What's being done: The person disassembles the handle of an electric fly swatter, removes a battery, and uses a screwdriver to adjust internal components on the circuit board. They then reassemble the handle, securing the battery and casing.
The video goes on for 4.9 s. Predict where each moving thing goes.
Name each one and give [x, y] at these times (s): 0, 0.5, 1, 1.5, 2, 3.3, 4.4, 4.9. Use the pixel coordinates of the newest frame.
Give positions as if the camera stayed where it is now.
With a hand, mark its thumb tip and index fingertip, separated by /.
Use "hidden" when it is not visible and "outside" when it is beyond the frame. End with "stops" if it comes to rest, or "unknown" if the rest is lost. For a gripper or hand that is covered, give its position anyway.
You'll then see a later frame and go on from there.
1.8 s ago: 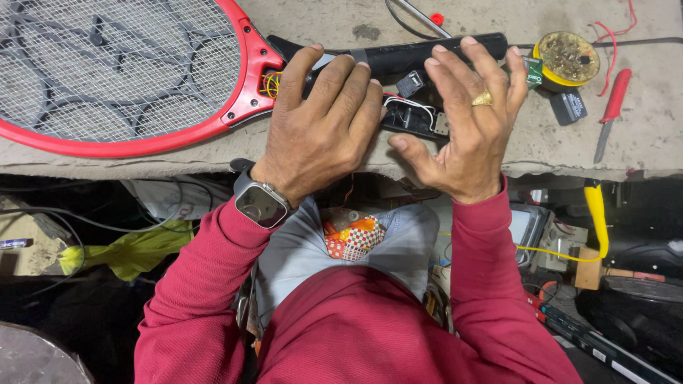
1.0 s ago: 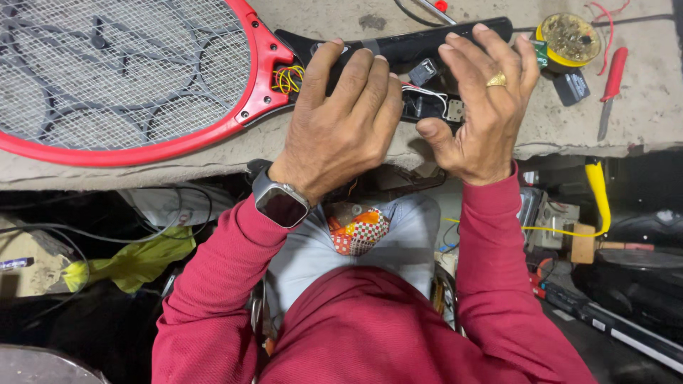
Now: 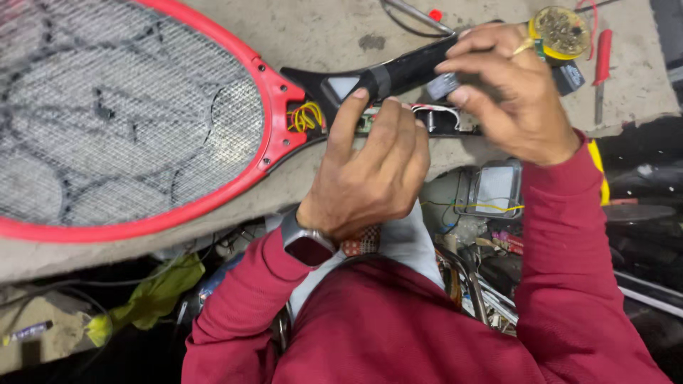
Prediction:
small black battery: [443, 85] [418, 210] [324, 250] hidden hidden hidden hidden hidden
small black battery: [569, 77] [569, 77] [569, 77] [569, 77] [569, 77] [414, 237] hidden hidden
left hand: [408, 147]/[404, 125] [423, 246]/[385, 200] [334, 264]/[324, 249] [189, 369]/[177, 366] [239, 265]/[232, 257] [422, 247]/[423, 212] unknown
right hand: [454, 100]/[450, 72] [437, 205]/[421, 175] [367, 253]/[356, 250] [366, 265]/[356, 248] [571, 81]/[616, 56] [429, 253]/[419, 218] unknown

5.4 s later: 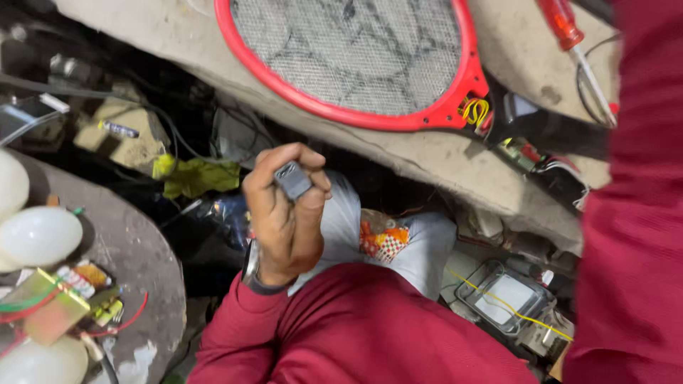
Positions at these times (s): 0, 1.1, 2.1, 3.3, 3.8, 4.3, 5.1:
small black battery: [291, 179] [399, 262] [405, 261] [408, 258] [408, 253] [461, 240] [513, 238]
red and yellow wire cutters: hidden [438, 291] [439, 288] [454, 292] [537, 205] [634, 105] [634, 105]
left hand: [320, 190]/[287, 149] [412, 278]/[420, 253] [418, 277]/[425, 252] [420, 273]/[428, 248] [414, 269]/[421, 238] [450, 249]/[460, 219] outside
right hand: [477, 82]/[536, 23] [413, 297]/[438, 264] [415, 299]/[440, 263] [420, 294]/[448, 270] [590, 189]/[646, 158] [681, 207]/outside [647, 269]/outside

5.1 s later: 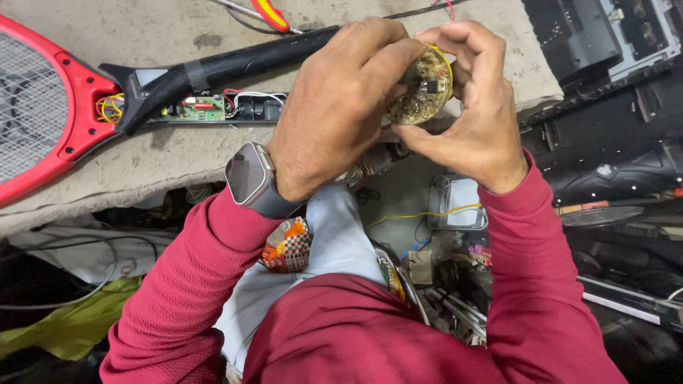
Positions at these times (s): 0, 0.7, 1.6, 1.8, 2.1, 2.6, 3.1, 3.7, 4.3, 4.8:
small black battery: [250, 189] [284, 155] [386, 86] stops
round yellow flux tin: [420, 85] [414, 42] stops
small green solder wire box: [367, 48] [367, 48] [372, 33] [377, 26] [377, 41] [372, 41] [359, 56] [338, 70] [328, 94] [327, 85]
left hand: [396, 92]/[419, 42] [287, 165]/[265, 133] [351, 54]/[352, 26] [361, 51]/[366, 12] [369, 65]/[364, 10] [382, 57]/[367, 6] [352, 77]/[352, 23] [355, 103]/[327, 60] [363, 89]/[344, 76] [349, 78]/[342, 71]
right hand: [394, 122]/[453, 29] [386, 100]/[422, 56] [420, 79]/[434, 54] [422, 46]/[431, 21] [394, 46]/[402, 40] [398, 45]/[393, 34] [399, 43]/[404, 45] [364, 78]/[371, 58] [397, 78]/[409, 82] [502, 160]/[468, 160]

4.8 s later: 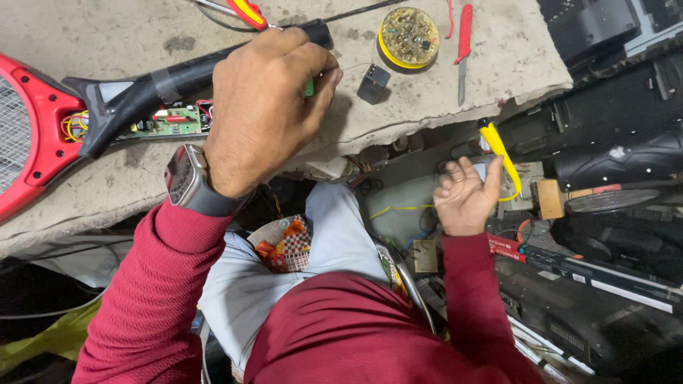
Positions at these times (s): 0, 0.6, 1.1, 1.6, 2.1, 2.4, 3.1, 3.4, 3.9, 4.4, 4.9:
yellow soldering iron: [494, 142] [585, 182] [543, 66] [539, 68] [540, 68] [539, 67] [541, 67] [542, 66] [541, 66] [550, 69] [540, 68]
left hand: [333, 79]/[325, 72] [339, 74]/[336, 72] [344, 78]/[334, 77] [353, 80]/[340, 79] [349, 80]/[337, 81] [351, 79]/[337, 81] [352, 79]/[339, 78] [354, 77]/[341, 79] [359, 77]/[344, 76] [353, 77]/[339, 78] [358, 83]/[343, 81]
right hand: [506, 156]/[469, 155] [620, 192]/[585, 181] [555, 50]/[533, 60] [550, 50]/[532, 61] [552, 53]/[538, 60] [551, 51]/[537, 63] [553, 51]/[537, 61] [553, 51]/[537, 64] [555, 49]/[537, 62] [567, 53]/[547, 52] [554, 54]/[533, 64]

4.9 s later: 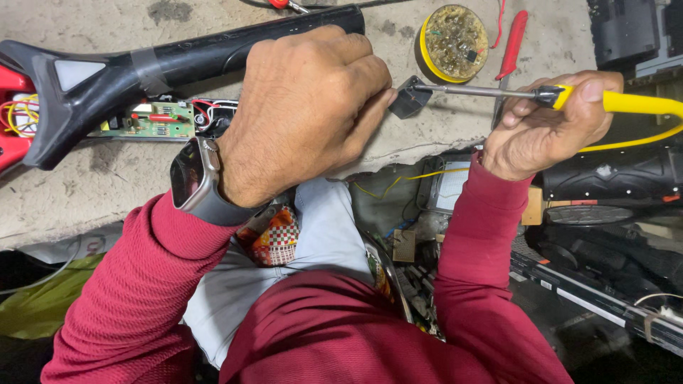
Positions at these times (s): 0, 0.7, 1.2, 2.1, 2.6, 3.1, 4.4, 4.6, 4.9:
small black battery: [410, 97] [410, 97] [410, 97] [410, 97] [410, 97] [410, 97] [251, 71] [245, 68] [249, 72]
small green solder wire box: hidden hidden hidden [340, 9] outside outside stops
yellow soldering iron: [582, 99] [580, 98] [581, 97] [598, 92] [604, 78] [518, 91] [325, 25] [321, 26] [329, 26]
left hand: [387, 96]/[368, 90] [391, 96]/[370, 91] [391, 94]/[368, 90] [334, 55]/[326, 36] unknown
right hand: [605, 89]/[574, 92] [605, 89]/[572, 92] [609, 89]/[571, 91] [631, 91]/[593, 83] [630, 89]/[621, 50] [456, 99]/[539, 75] [274, 86]/outside [271, 86]/outside [273, 89]/outside

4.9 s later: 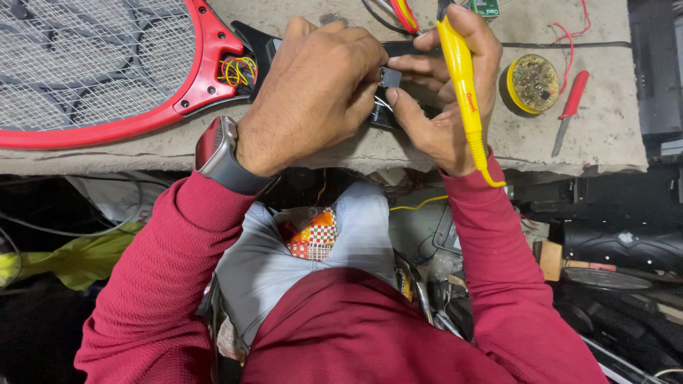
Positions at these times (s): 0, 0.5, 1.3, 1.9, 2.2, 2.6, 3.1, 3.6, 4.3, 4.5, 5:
yellow soldering iron: [456, 55] [498, 127] [503, 172] [500, 173] [508, 168] [514, 135] [450, 72] [450, 68] [448, 65] [445, 68] [441, 71]
left hand: [369, 88]/[373, 76] [366, 89]/[370, 77] [367, 90]/[369, 80] [368, 90]/[369, 81] [367, 90]/[369, 81] [366, 92]/[369, 82] [369, 89]/[368, 80] [358, 113]/[354, 108] [347, 88]/[344, 78] [360, 80]/[355, 71] [364, 84]/[369, 64]
right hand: [391, 96]/[459, 25] [477, 128]/[515, 96] [497, 161]/[511, 149] [489, 162]/[505, 150] [504, 159]/[516, 146] [520, 145]/[534, 105] [393, 84]/[446, 36] [394, 85]/[446, 38] [394, 89]/[444, 41] [388, 89]/[438, 40] [386, 91]/[435, 42]

